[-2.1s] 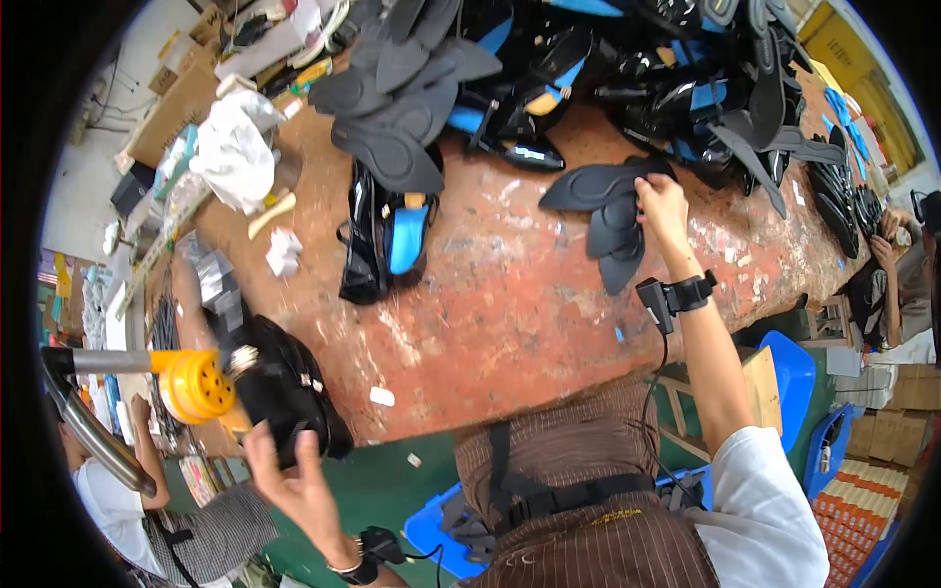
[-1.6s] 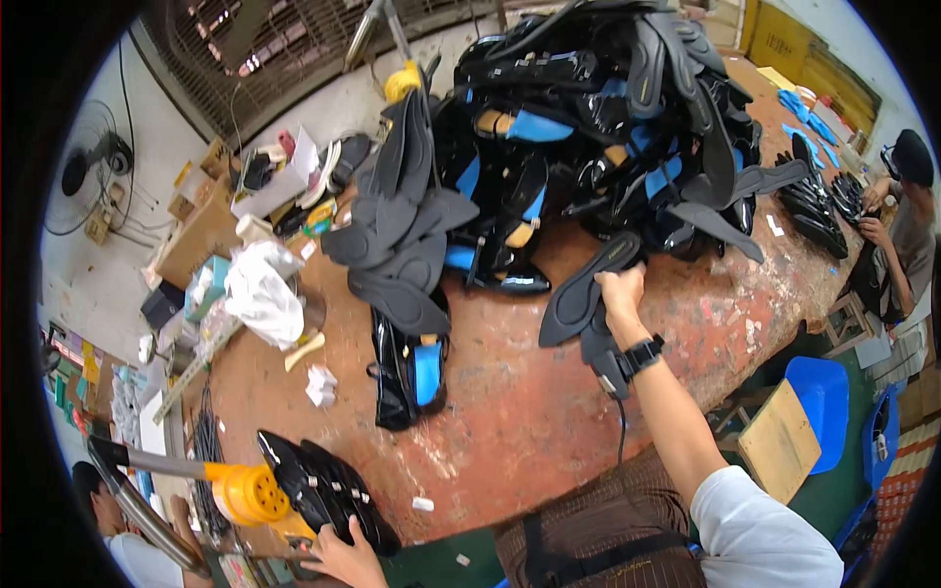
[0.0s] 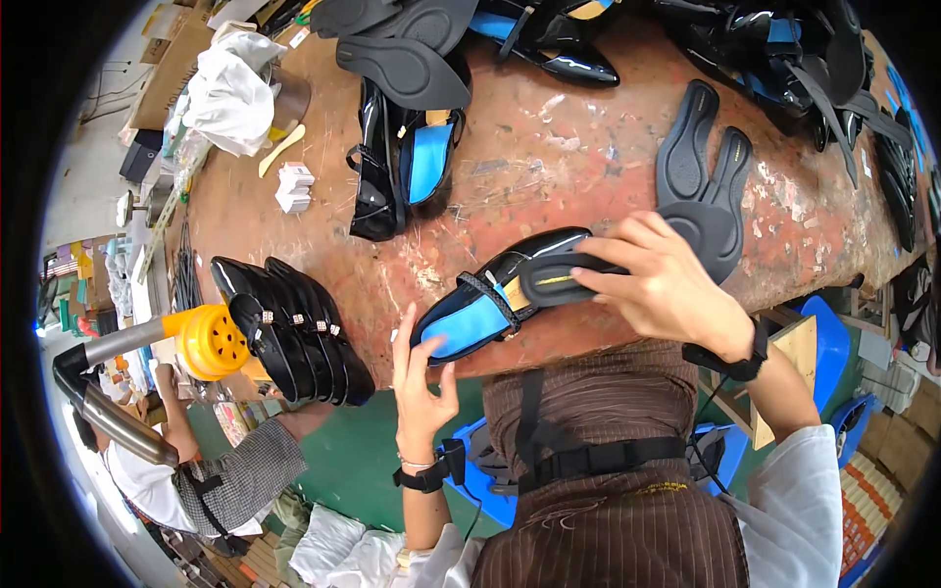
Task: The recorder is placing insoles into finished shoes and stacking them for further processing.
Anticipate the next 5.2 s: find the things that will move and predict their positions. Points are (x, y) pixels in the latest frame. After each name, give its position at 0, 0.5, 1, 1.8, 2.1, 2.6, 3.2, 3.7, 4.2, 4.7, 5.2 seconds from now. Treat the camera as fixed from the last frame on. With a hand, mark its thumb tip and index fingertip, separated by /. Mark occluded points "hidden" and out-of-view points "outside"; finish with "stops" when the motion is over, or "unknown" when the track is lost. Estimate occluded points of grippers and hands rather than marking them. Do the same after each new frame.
black patent strap shoe: (493, 298) (492, 299) (496, 303) (506, 266) (512, 251) (509, 253) (509, 252) (191, 312) (231, 308) (238, 327) (238, 327)
black patent strap shoe: outside outside outside outside outside outside outside outside outside outside (523, 297)
dark gray insole: (603, 273) (519, 292) (521, 304) (505, 258) (530, 297) (518, 272) (518, 272) (204, 324) hidden hidden hidden
dark gray insole: (685, 151) (685, 151) (685, 151) (685, 151) (685, 151) (685, 151) (685, 151) (685, 149) (761, 130) (795, 272) (680, 261)
left hand: (458, 363)/(440, 336) (491, 367)/(380, 330) (489, 372)/(412, 317) (554, 355)/(538, 317) (570, 361)/(561, 332) (573, 352)/(558, 334) (570, 351)/(556, 313) (261, 359)/(241, 359) (286, 337)/(253, 341) outside (480, 376)/(472, 368)
right hand: (609, 295)/(589, 271) (498, 350)/(490, 328) (489, 360)/(469, 339) (498, 235)/(488, 199) (543, 305)/(527, 276) (525, 270)/(504, 225) (503, 248)/(502, 235) (663, 159)/(712, 134) (753, 152)/(742, 120) (820, 266)/(769, 230) (713, 295)/(696, 254)

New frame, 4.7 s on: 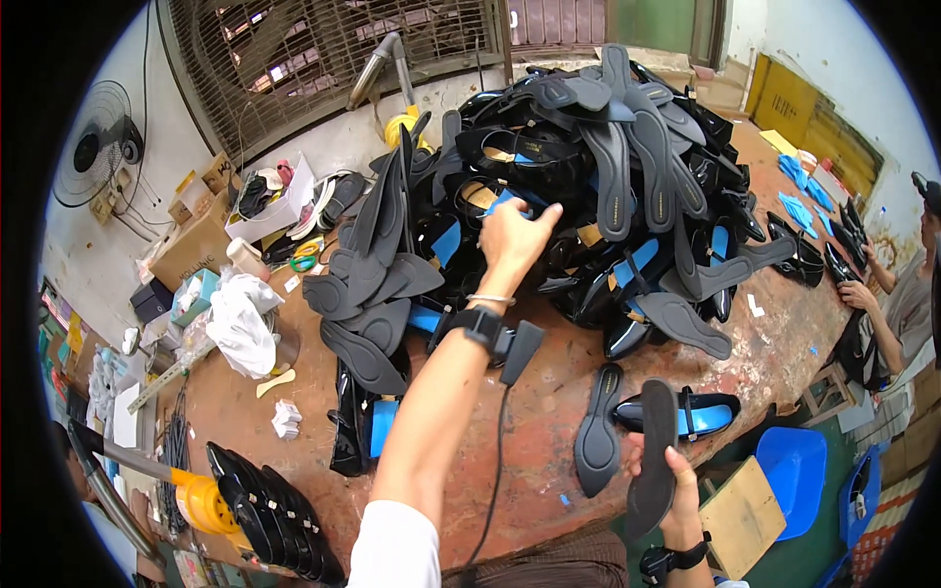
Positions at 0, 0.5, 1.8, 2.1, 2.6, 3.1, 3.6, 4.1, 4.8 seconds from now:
black patent strap shoe: (503, 203) (457, 513) (447, 525) (449, 525) (454, 500) (457, 486) (462, 483) (461, 491) (334, 510)
dark gray insole: (653, 459) (545, 479) (464, 523) (465, 518) (452, 496) (461, 499) (464, 497) (461, 504) (337, 521)
dark gray insole: (598, 429) (598, 429) (598, 429) (598, 429) (598, 429) (598, 429) (598, 429) (598, 429) (620, 437)
left hand: (557, 215)/(524, 212) (427, 564)/(420, 557) (443, 569)/(375, 528) (417, 548)/(410, 540) (493, 557)/(480, 531) (504, 560)/(497, 542) (503, 553)/(496, 538) (486, 566)/(478, 551) (457, 422)/(447, 383)
right hand: (673, 446)/(635, 435) (578, 495)/(562, 472) (449, 559)/(431, 550) (458, 555)/(442, 546) (457, 474)/(448, 448) (465, 499)/(458, 483) (468, 496)/(457, 466) (491, 497)/(479, 474) (622, 457)/(612, 424)

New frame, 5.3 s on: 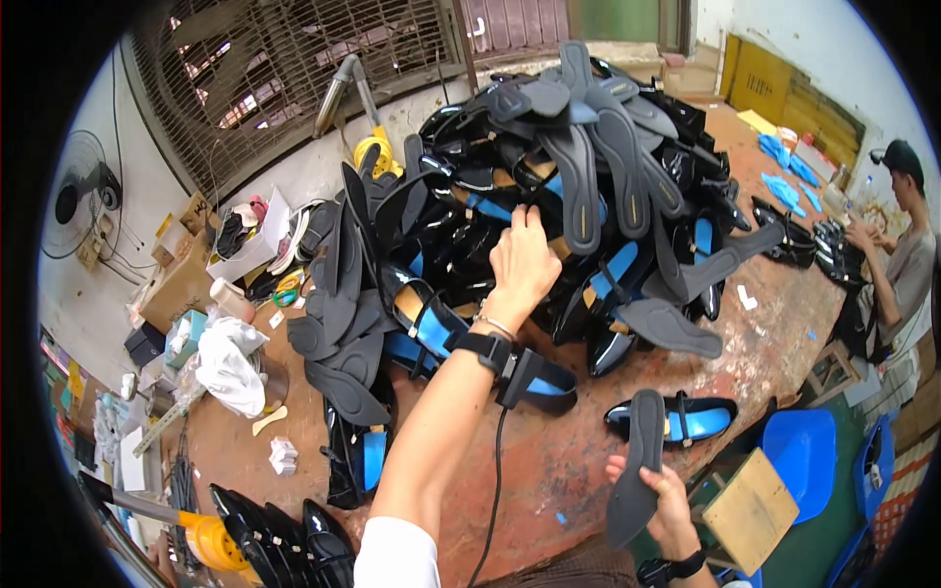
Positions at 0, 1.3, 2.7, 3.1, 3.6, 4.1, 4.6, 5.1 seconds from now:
black patent strap shoe: (529, 179) (441, 545) (446, 534) (472, 510) (479, 505) (479, 508) (474, 501) (304, 528)
dark gray insole: (637, 470) (476, 531) (460, 524) (486, 544) (484, 520) (484, 521) (479, 518) (306, 542)
left hand: (550, 246)/(543, 208) (453, 580)/(368, 548) (440, 563)/(418, 552) (520, 579)/(508, 560) (526, 572)/(514, 555) (525, 575)/(513, 561) (519, 570)/(508, 558) (349, 587)/(336, 584)
right hand: (644, 470)/(630, 453) (465, 565)/(457, 553) (475, 545)/(468, 539) (494, 559)/(487, 548) (490, 524)/(466, 497) (493, 534)/(470, 506) (472, 510)/(476, 493) (696, 352)/(697, 324)

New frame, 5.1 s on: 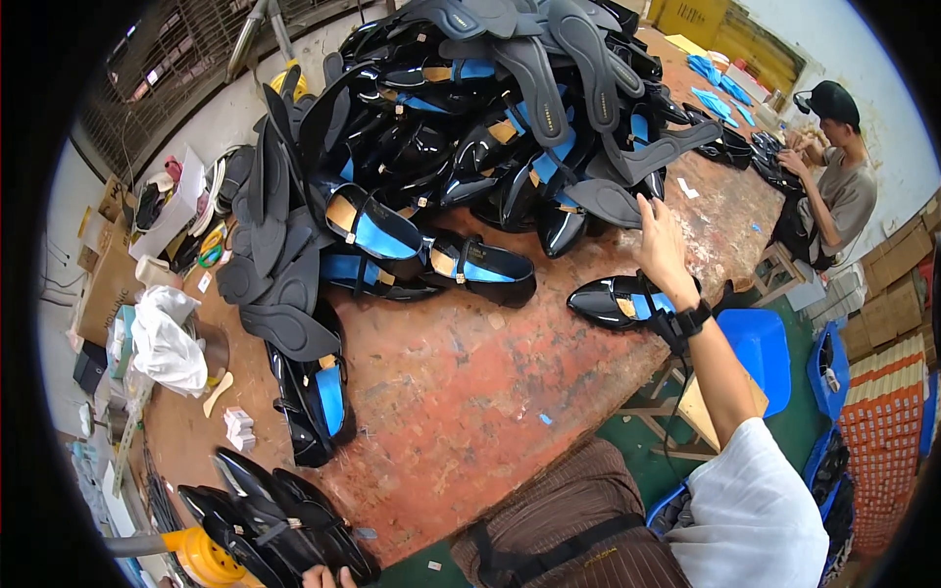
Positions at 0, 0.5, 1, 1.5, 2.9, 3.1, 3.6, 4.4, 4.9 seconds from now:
black patent strap shoe: (282, 514) (313, 527) stops
black patent strap shoe: hidden hidden (558, 249) (438, 485) (462, 485) (459, 482) (449, 445) (456, 436) (459, 424)
dark gray insole: (290, 529) (300, 533) (310, 537) (319, 540) stops
dark gray insole: (615, 204) (680, 219) (698, 359) (538, 400) (463, 478) (462, 475) (442, 443) (464, 450) (468, 439)
left hand: (352, 567)/(338, 568) (426, 381)/(428, 337) (554, 225)/(549, 240) (493, 473)/(448, 453) (444, 534)/(366, 501) (407, 519)/(402, 508) (489, 514)/(459, 483) (519, 502)/(499, 481) (520, 499)/(503, 484)
right hand: (641, 232)/(638, 205) (700, 248)/(694, 218) (700, 346)/(678, 335) (564, 414)/(547, 376) (441, 526)/(418, 518) (443, 521)/(412, 516) (432, 396)/(416, 375) (465, 440)/(447, 410) (462, 426)/(454, 408)

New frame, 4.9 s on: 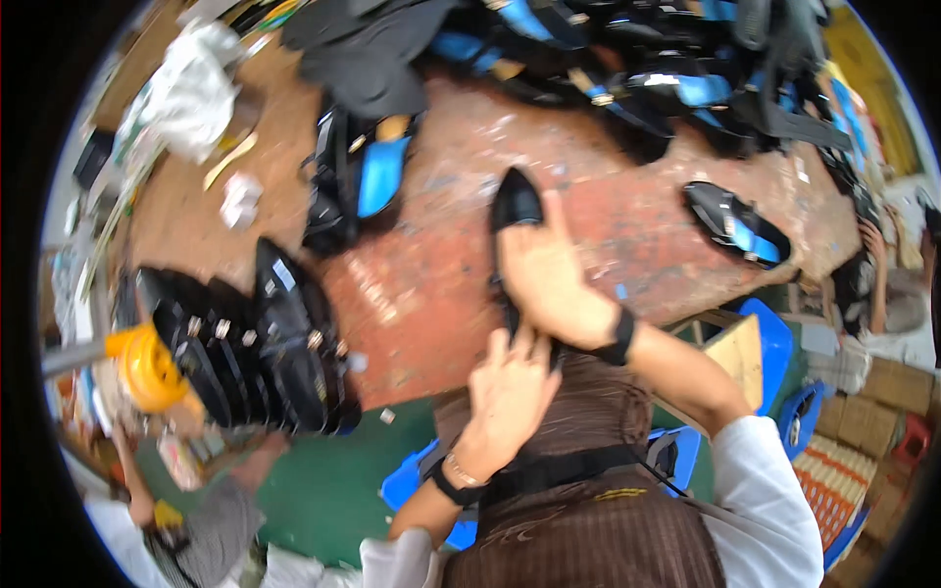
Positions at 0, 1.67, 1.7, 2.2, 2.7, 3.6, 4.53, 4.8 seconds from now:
black patent strap shoe: (522, 262) (271, 326) stops
black patent strap shoe: hidden hidden hidden hidden (694, 140) (488, 314) (480, 322) (479, 325)
black patent strap shoe: (684, 88) (657, 82) (656, 89) (415, 54) (400, 61) stops
black patent strap shoe: (617, 110) (617, 110) (617, 110) (617, 110) (590, 106) (564, 149) stops
dark gray insole: (526, 282) hidden hidden hidden (272, 358) stops
dark gray insole: hidden (765, 168) (765, 180) (701, 96) (671, 169) (568, 295) (503, 323) (504, 327)
left hand: (551, 376)/(540, 351) (661, 126)/(665, 111) (660, 124)/(663, 113) (472, 77)/(474, 37) (610, 224)/(588, 196) (480, 386)/(373, 337) (490, 395)/(362, 368) (483, 404)/(374, 345)
right hand: (517, 267)/(517, 243) (775, 152)/(753, 139) (770, 162)/(750, 146) (721, 131)/(717, 113) (678, 191)/(679, 173) (550, 334)/(527, 317) (484, 368)/(468, 352) (476, 375)/(449, 358)

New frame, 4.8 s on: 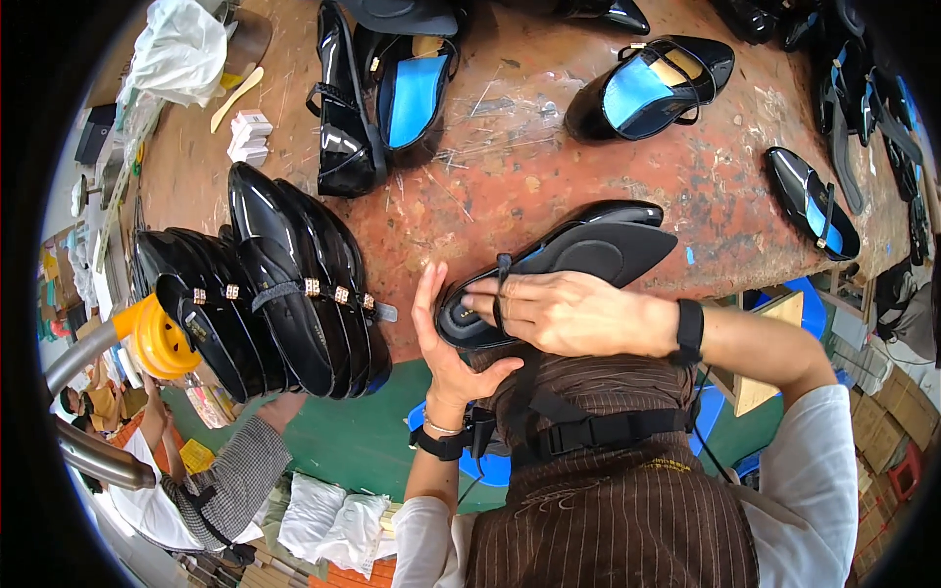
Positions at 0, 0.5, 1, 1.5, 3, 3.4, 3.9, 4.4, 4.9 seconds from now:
black patent strap shoe: (537, 279) (539, 284) (619, 268) (605, 228) (440, 257) (256, 288) (258, 262) stops
black patent strap shoe: hidden hidden hidden hidden hidden outside outside (541, 154) (512, 243)
dark gray insole: (562, 276) (565, 268) (616, 250) (599, 242) (427, 303) (263, 316) (270, 322) (288, 337) (288, 337)
dark gray insole: (845, 159) (845, 159) (845, 159) (845, 159) (845, 159) (816, 133) (898, 214) (817, 262) (717, 265)
left hand: (529, 364)/(408, 296) (477, 320)/(465, 301) (607, 345)/(618, 298) (610, 340)/(605, 305) (429, 456)/(394, 415) (350, 375)/(315, 375) outside (733, 252)/(698, 204) (498, 325)/(451, 250)
right hand: (525, 329)/(495, 307) (522, 321)/(508, 310) (616, 198)/(614, 171) (597, 248)/(575, 201) (819, 180)/(812, 143) (817, 173)/(832, 154) (890, 263)/(913, 220) (836, 262)/(815, 249) (711, 297)/(709, 252)

